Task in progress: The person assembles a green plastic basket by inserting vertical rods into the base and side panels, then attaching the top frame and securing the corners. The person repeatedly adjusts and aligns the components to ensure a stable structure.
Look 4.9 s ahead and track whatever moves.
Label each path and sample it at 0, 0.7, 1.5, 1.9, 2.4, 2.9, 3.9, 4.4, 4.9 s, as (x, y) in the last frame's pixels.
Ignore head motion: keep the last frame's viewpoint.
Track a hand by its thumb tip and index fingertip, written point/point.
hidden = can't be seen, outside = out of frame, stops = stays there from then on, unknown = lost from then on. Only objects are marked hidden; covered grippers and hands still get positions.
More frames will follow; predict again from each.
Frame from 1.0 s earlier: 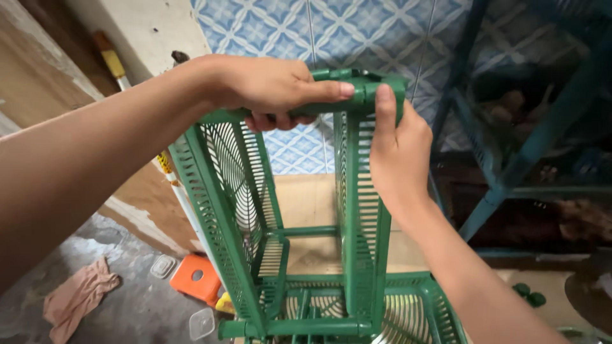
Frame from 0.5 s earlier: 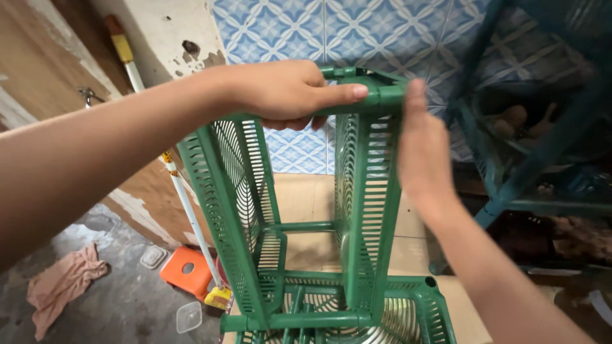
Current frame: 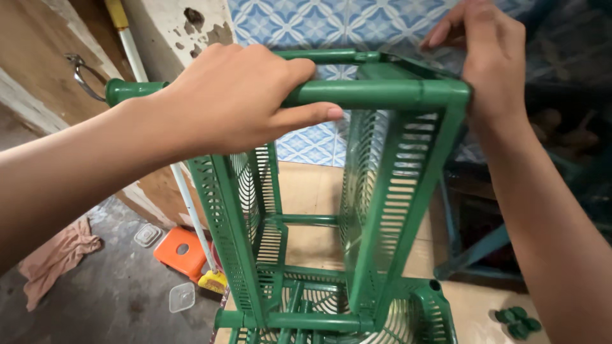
green plastic basket rack: (301, 196) (312, 192) (313, 191) (308, 207) (303, 222) (298, 210) (305, 204) (297, 207) (291, 209)
left hand: (337, 116)/(291, 95) (336, 119)/(266, 127) (361, 97)/(279, 131) (353, 97)/(281, 129) (168, 63)/(159, 61) (183, 127)/(157, 101) (196, 154)/(154, 137) (201, 165)/(165, 122) (243, 173)/(196, 122)
right hand: (476, 20)/(444, 44) (454, 21)/(434, 46) (466, 12)/(443, 67) (449, 14)/(426, 69) (420, 37)/(408, 47) (404, 105)/(405, 73) (432, 106)/(451, 90) (421, 101)/(411, 87) (333, 151)/(332, 107)

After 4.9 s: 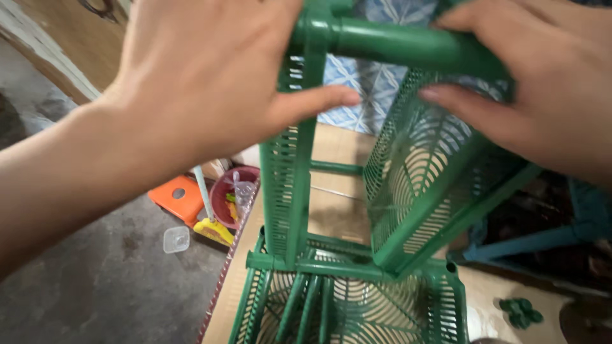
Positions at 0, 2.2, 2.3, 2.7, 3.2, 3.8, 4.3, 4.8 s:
green plastic basket rack: (373, 148) (382, 150) (385, 147) (384, 153) (378, 154) (368, 150) (366, 161) (372, 161)
left hand: (337, 96)/(291, 26) (288, 94)/(228, 39) (301, 93)/(237, 34) (340, 107)/(286, 21) (353, 108)/(290, 16) (360, 105)/(299, 22) (371, 127)/(314, 51) (377, 111)/(316, 29)

